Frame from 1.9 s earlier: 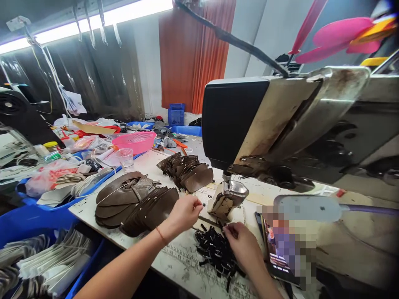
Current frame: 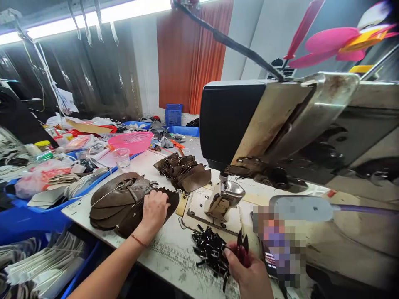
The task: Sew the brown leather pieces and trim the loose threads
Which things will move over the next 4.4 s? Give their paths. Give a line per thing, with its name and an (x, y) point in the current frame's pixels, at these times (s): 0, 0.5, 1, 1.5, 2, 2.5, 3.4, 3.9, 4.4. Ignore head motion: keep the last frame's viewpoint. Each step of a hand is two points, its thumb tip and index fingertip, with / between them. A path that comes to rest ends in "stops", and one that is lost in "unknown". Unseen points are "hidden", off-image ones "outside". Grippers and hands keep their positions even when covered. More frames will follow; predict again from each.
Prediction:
brown leather piece: (167, 204) (187, 250) (192, 259) (192, 259) (191, 242) (206, 207) (209, 197) stops
red-handled thread snips: (243, 250) (245, 241) (240, 238) (238, 237) (235, 239) (238, 213) (250, 202) stops
small black tab with metal ring: (224, 248) (222, 239) (222, 243) (220, 244) (219, 227) (227, 191) (231, 184) stops
left hand: (168, 203)/(167, 201) (201, 221)/(199, 221) (214, 243)/(209, 235) (214, 244)/(210, 237) (209, 226)/(209, 219) (221, 194)/(221, 192) (228, 185)/(225, 179) (231, 184)/(226, 177) (230, 181)/(226, 177)
right hand: (225, 246)/(227, 247) (224, 238)/(228, 244) (220, 238)/(224, 241) (220, 236)/(222, 245) (219, 231)/(216, 221) (240, 208)/(225, 195) (236, 194)/(233, 189) stops

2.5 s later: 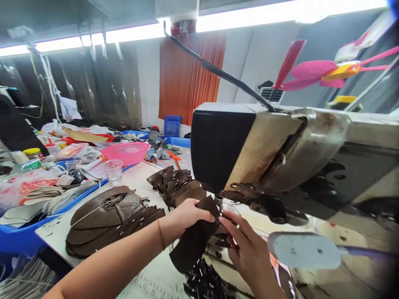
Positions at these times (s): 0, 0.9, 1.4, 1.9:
brown leather piece: (195, 236) (199, 220) stops
red-handled thread snips: (232, 241) (244, 228) stops
small black tab with metal ring: (220, 214) (225, 206) stops
left hand: (214, 219)/(213, 216) (221, 208)/(218, 201) (224, 207)/(219, 198) (223, 204)/(219, 198)
right hand: (234, 235)/(218, 219) (230, 218)/(226, 212) stops

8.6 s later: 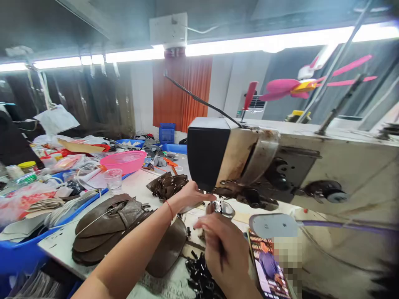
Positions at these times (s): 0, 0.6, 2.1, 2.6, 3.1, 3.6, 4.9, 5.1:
red-handled thread snips: (221, 245) (232, 214) (247, 253) hidden hidden hidden (239, 236) (240, 229)
left hand: (217, 198)/(211, 190) (192, 184)/(190, 186) (235, 186)/(194, 147) unknown
right hand: (205, 228)/(196, 225) (219, 191)/(222, 192) (238, 232)/(236, 226) unknown

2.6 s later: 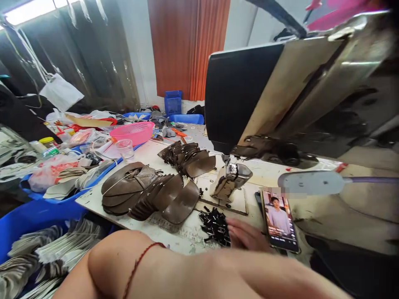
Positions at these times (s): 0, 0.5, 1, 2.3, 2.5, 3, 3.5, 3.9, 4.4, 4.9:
red-handled thread snips: hidden hidden hidden (263, 195) (265, 189) (262, 188) (257, 182) (253, 179) (260, 194) hidden

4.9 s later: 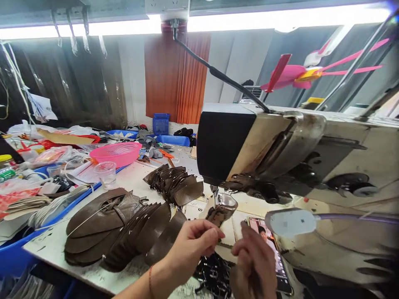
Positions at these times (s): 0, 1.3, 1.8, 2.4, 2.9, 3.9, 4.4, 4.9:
red-handled thread snips: hidden hidden (248, 245) (226, 240) (242, 243) hidden hidden (237, 222)
left hand: (222, 231)/(225, 241) (218, 188)/(222, 198) (210, 203)/(215, 211) (204, 217)/(201, 226) (202, 209)/(208, 204) (221, 185)/(221, 191) (230, 190)/(223, 190) (230, 188)/(225, 189)

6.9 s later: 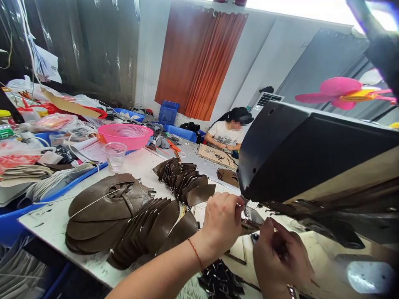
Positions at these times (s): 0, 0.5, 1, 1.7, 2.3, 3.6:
red-handled thread snips: (282, 249) (275, 247) (273, 243) outside (302, 297) hidden
left hand: (238, 206)/(243, 205) (240, 209)/(244, 208) (245, 206)/(248, 208) (252, 267)/(261, 275) (258, 234)/(260, 237) (246, 210)/(247, 213)
right hand: (266, 221)/(268, 219) (261, 220)/(265, 219) (261, 219)/(261, 217) (255, 265)/(250, 258) (271, 260)/(266, 256) unknown

